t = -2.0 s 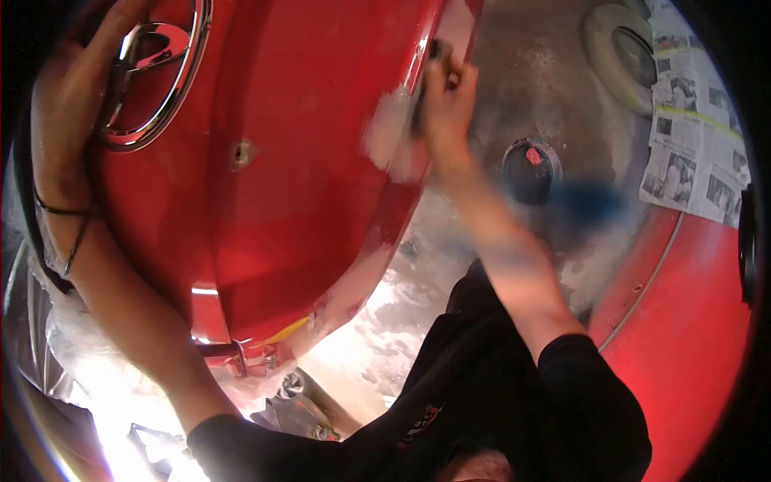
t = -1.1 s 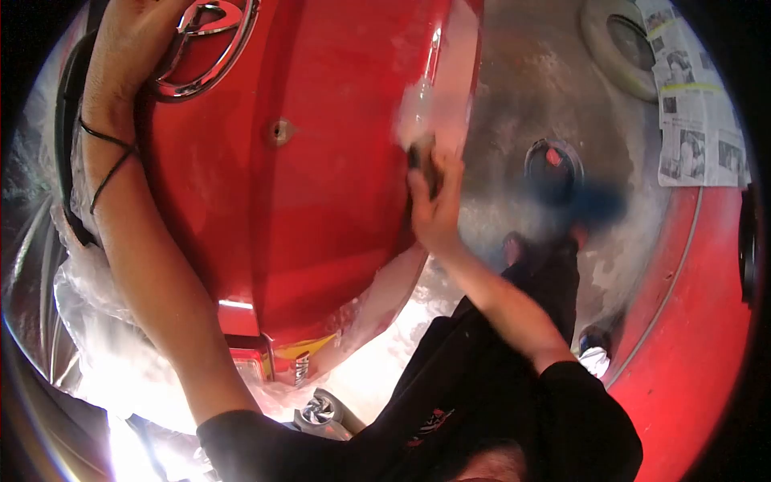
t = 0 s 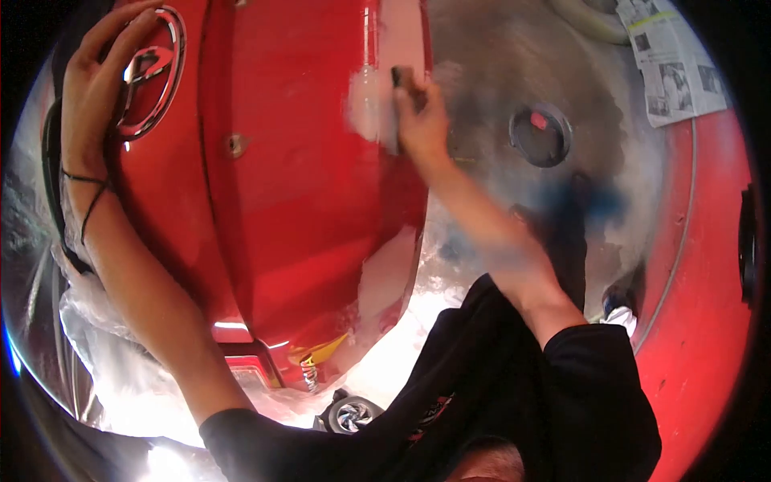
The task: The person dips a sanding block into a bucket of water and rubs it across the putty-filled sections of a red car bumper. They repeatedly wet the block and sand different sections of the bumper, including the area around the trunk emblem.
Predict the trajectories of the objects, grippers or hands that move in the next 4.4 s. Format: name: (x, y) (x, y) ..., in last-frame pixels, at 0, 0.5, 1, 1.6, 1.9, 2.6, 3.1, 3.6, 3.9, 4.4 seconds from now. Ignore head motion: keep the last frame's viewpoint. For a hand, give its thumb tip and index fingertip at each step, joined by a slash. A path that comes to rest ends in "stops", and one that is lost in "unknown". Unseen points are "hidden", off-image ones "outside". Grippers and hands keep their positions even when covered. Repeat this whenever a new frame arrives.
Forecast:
dark sanding block: (402, 102) (401, 153) (409, 144) (405, 75) (409, 53) (392, 54) (414, 25) (419, 9) (405, 40) outside
right hand: (400, 94)/(413, 85) (396, 156)/(411, 140) (405, 151)/(416, 133) (401, 74)/(413, 64) (408, 44)/(419, 37) (388, 51)/(400, 38) (411, 24)/(424, 13) (417, 7)/(426, 0) (402, 44)/(412, 26) outside

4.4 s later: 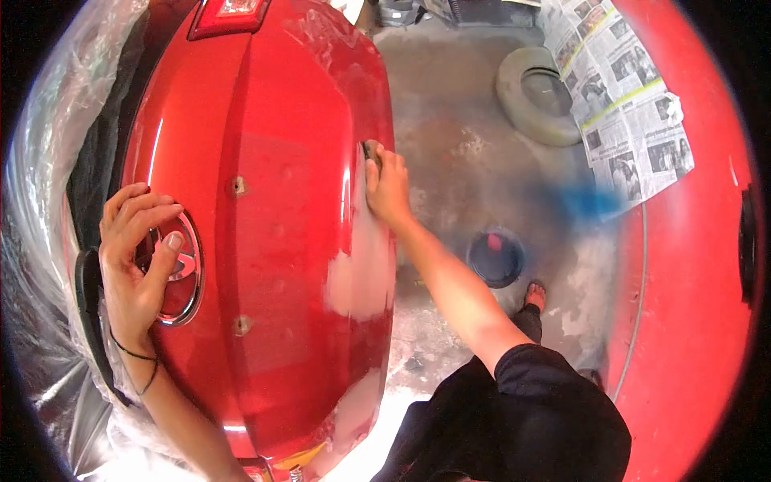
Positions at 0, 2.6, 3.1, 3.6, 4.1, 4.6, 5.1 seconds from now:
dark sanding block: (371, 163) hidden hidden (366, 288) (375, 275) (380, 249) (375, 225)

